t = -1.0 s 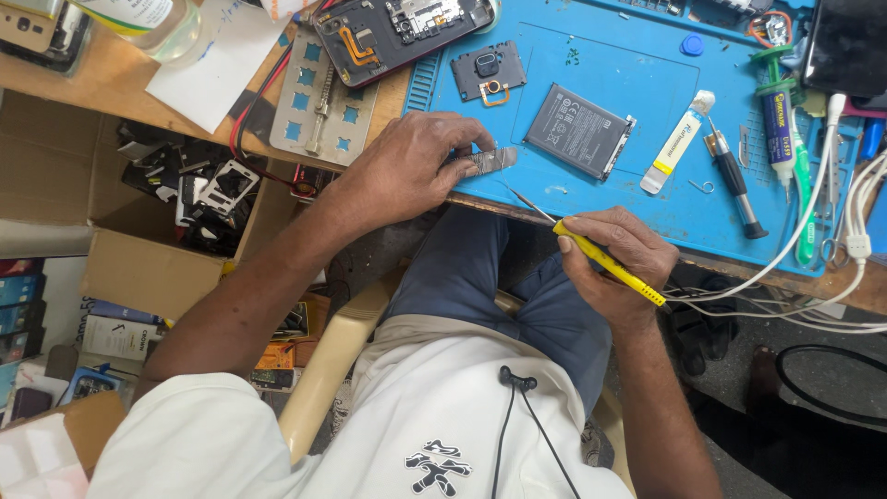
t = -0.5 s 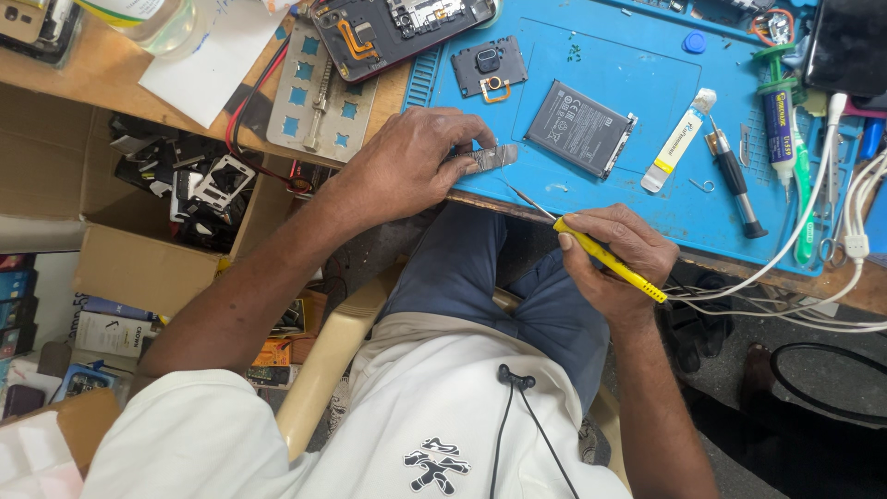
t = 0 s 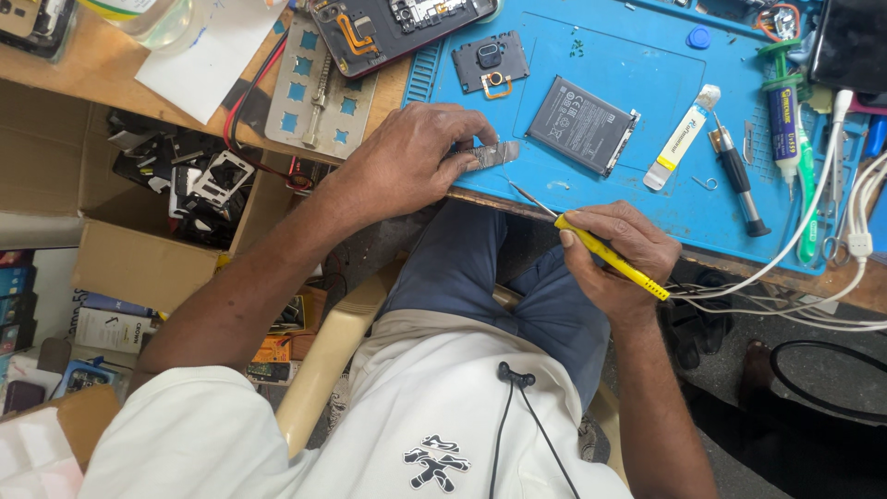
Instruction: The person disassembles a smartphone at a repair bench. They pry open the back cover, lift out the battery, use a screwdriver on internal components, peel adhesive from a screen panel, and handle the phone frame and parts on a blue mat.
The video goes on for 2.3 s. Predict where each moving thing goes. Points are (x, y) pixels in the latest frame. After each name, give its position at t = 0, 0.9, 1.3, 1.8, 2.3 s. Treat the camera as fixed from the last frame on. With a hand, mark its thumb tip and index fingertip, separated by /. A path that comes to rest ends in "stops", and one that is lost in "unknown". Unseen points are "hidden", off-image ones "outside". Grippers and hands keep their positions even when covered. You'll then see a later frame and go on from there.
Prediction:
yellow soldering iron: (599, 248) (735, 244) (733, 238) (727, 218) (718, 218)
flat silver metal strip: (486, 157) (503, 32) (512, 29) (523, 24) (523, 24)
left hand: (474, 159)/(487, 141) (482, 39)/(494, 9) (572, 110)/(606, 50) (560, 176)/(611, 102) (557, 175)/(610, 102)
right hand: (565, 229)/(571, 214) (706, 217)/(718, 205) (701, 211)/(705, 202) (692, 188)/(686, 184) (683, 188)/(679, 186)

